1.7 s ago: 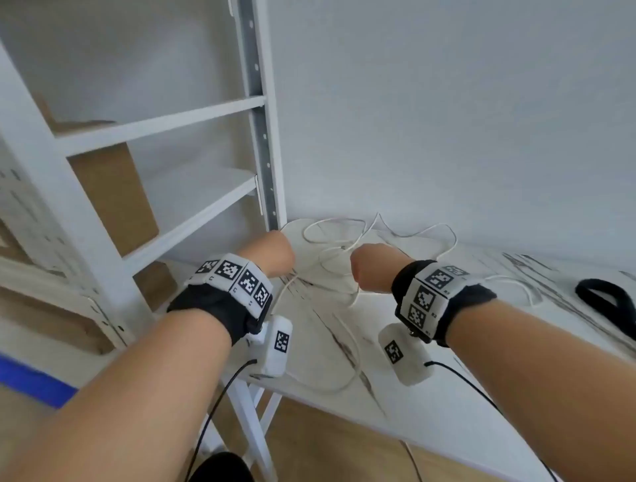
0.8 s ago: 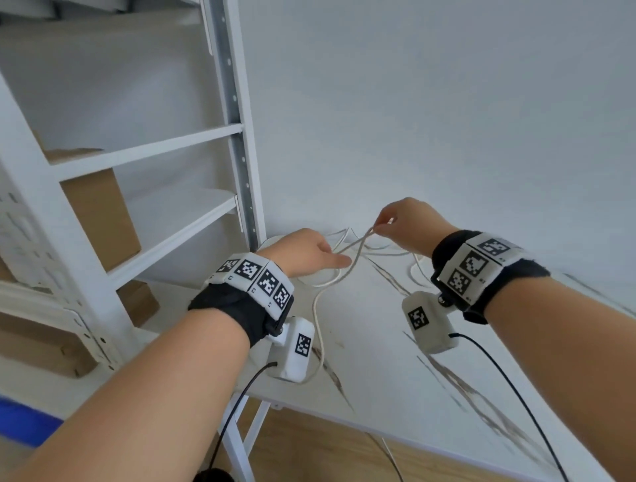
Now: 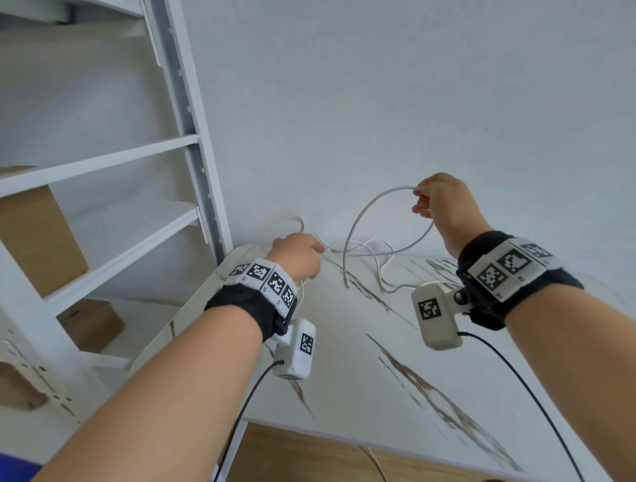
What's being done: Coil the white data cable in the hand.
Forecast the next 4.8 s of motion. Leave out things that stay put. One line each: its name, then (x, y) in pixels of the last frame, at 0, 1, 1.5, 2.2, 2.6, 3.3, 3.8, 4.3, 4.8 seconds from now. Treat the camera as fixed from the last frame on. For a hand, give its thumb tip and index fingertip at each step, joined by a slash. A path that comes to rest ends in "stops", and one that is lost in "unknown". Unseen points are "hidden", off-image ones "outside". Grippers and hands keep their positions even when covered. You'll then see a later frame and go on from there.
white data cable: (368, 248) (384, 241) (364, 243) (379, 243) (383, 240) (355, 205) (366, 215) (347, 238) (364, 250)
left hand: (308, 271)/(322, 250) (344, 204)/(359, 214) (366, 197)/(368, 177) (344, 227)/(366, 230) (366, 237)/(387, 253) (343, 165)/(368, 173) (345, 164)/(358, 160) (328, 175)/(337, 161) (335, 206)/(343, 213)
right hand: (428, 195)/(416, 194) (438, 203)/(439, 213) (380, 264)/(383, 263) (411, 205)/(408, 203) (416, 194)/(412, 197) (419, 199)/(424, 226) (380, 230)/(367, 236) (371, 255)/(363, 259) (402, 182)/(398, 184)

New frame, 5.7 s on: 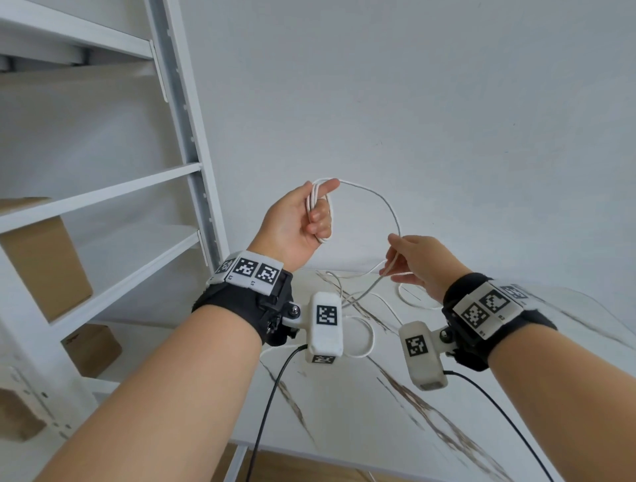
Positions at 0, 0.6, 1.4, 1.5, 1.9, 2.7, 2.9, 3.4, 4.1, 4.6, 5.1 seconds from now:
white data cable: (331, 221) (327, 246) (328, 225) (325, 229) (338, 247) (364, 198) (339, 222) (329, 204) (318, 219) (326, 245) (331, 230)
left hand: (312, 188)/(339, 187) (310, 187)/(328, 187) (311, 194)/(315, 197) (310, 193)/(314, 197) (325, 202)/(336, 197) (342, 213)/(352, 232) (347, 203)/(365, 228) (324, 178)/(355, 187) (311, 177)/(318, 176) (315, 205)/(323, 199) (300, 222)/(296, 220)
right hand: (391, 237)/(389, 258) (343, 283)/(354, 300) (340, 300)/(369, 306) (336, 292)/(360, 304) (355, 255)/(357, 264) (399, 202)/(404, 216) (407, 194)/(403, 210) (388, 244)/(374, 244) (337, 278)/(324, 283) (354, 250)/(340, 259) (375, 219)/(377, 225)

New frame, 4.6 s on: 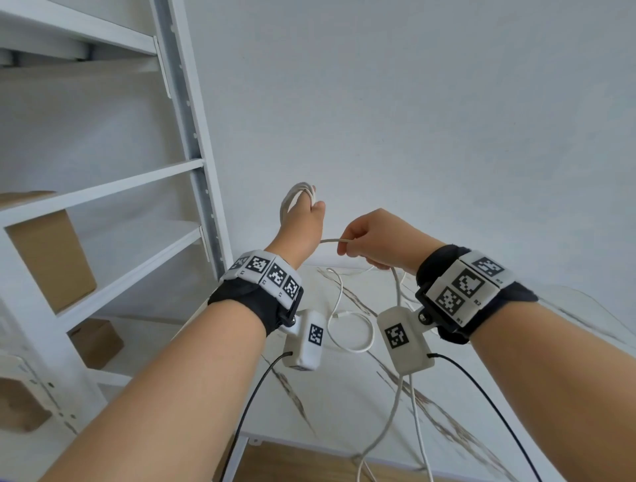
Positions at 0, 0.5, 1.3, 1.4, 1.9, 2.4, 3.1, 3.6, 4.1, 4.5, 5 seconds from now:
white data cable: (328, 241) (333, 226) (338, 248) (336, 237) (330, 213) (307, 207) (289, 190) (306, 214) (335, 226) (337, 202) (319, 239)
left hand: (317, 202)/(325, 195) (302, 218)/(297, 216) (347, 232)/(342, 265) (343, 219)/(338, 250) (313, 173)/(318, 200) (291, 170)/(308, 173) (312, 209)/(314, 201) (324, 267)/(325, 238) (309, 228)/(306, 232) (282, 200)/(287, 203) (300, 206)/(302, 217)
right hand: (355, 246)/(341, 255) (376, 216)/(379, 221) (390, 199)/(388, 209) (389, 203)/(389, 215) (370, 251)/(365, 249) (351, 280)/(340, 289) (320, 295)/(324, 295) (347, 245)/(365, 259) (371, 253)/(356, 254) (412, 252)/(398, 257) (374, 267)/(375, 264)

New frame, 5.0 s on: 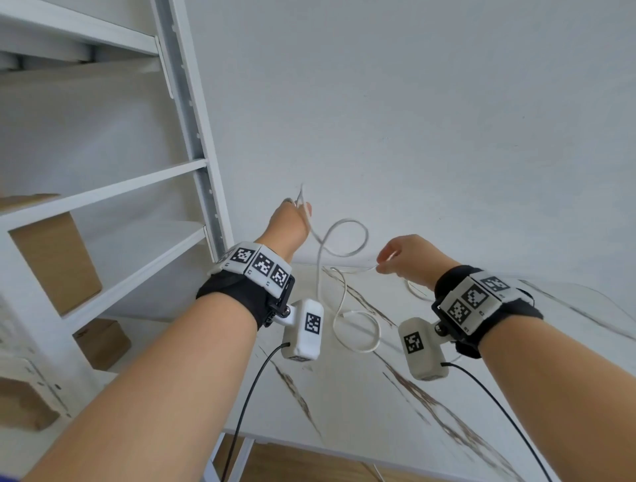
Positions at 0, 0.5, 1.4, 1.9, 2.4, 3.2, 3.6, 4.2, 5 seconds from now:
white data cable: (323, 238) (318, 247) (320, 222) (320, 221) (323, 183) (335, 226) (327, 214) (308, 195) (339, 239)
left hand: (304, 205)/(306, 216) (304, 214)/(300, 223) (279, 195)/(280, 203) (280, 195)/(282, 202) (287, 218)/(292, 224) (331, 216)/(341, 228) (325, 187)/(349, 193) (323, 206)/(329, 198) (330, 241)/(330, 254)
right hand: (379, 266)/(380, 263) (340, 244)/(352, 252) (392, 256)/(384, 260) (371, 261)/(377, 258) (368, 205)/(373, 222) (403, 226)/(394, 232) (363, 266)/(352, 273) (332, 284)/(328, 284) (361, 229)/(369, 233)

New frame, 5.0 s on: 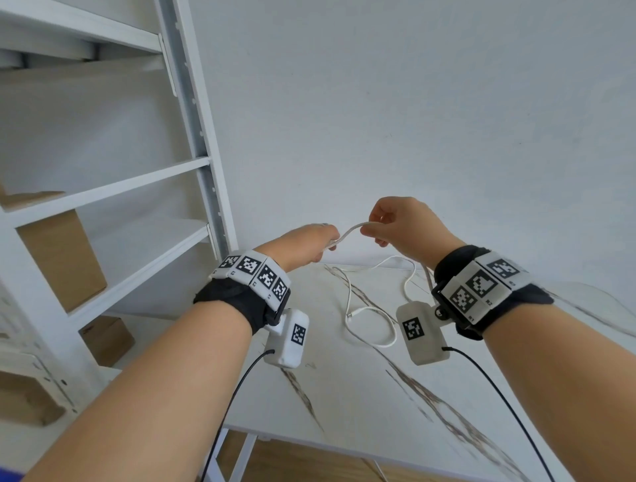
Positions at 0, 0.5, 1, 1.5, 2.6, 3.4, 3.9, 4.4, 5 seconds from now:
white data cable: (343, 237) (351, 201) (357, 198) (354, 175) (328, 215) (299, 200) (331, 228) (348, 244) (347, 210)
left hand: (333, 239)/(334, 252) (316, 210)/(322, 222) (314, 198)/(322, 217) (314, 202)/(325, 219) (315, 182)/(335, 189) (317, 207)/(307, 201) (327, 233)/(330, 239) (357, 226)/(361, 257) (339, 171)/(366, 187)
right hand: (365, 227)/(373, 231) (408, 230)/(400, 234) (410, 249)/(400, 244) (393, 243)/(387, 236) (369, 259)/(355, 263) (370, 252)/(362, 250) (384, 211)/(394, 213) (389, 202)/(388, 212) (381, 219)/(379, 236)

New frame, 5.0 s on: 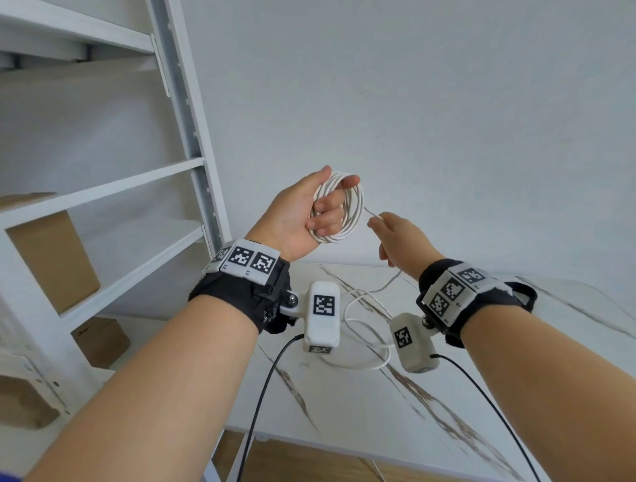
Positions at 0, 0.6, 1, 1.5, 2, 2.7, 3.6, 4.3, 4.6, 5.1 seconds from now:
white data cable: (340, 209) (321, 200) (276, 169) (315, 233) (338, 243) (333, 196) (328, 201) (294, 198) (269, 167) (289, 205)
left hand: (331, 170)/(357, 186) (320, 165)/(320, 166) (298, 168)/(297, 169) (294, 219)/(284, 212) (358, 215)/(338, 261) (296, 170)/(305, 194) (310, 159)/(328, 186) (291, 166)/(288, 171) (293, 165)/(292, 165) (309, 222)/(298, 214)
right hand: (374, 218)/(373, 235) (342, 262)/(339, 264) (340, 259)/(334, 265) (359, 223)/(350, 226) (379, 206)/(373, 198) (422, 243)/(409, 232) (361, 232)/(355, 238) (336, 290)/(335, 293) (324, 307)/(329, 301) (340, 249)/(339, 254)

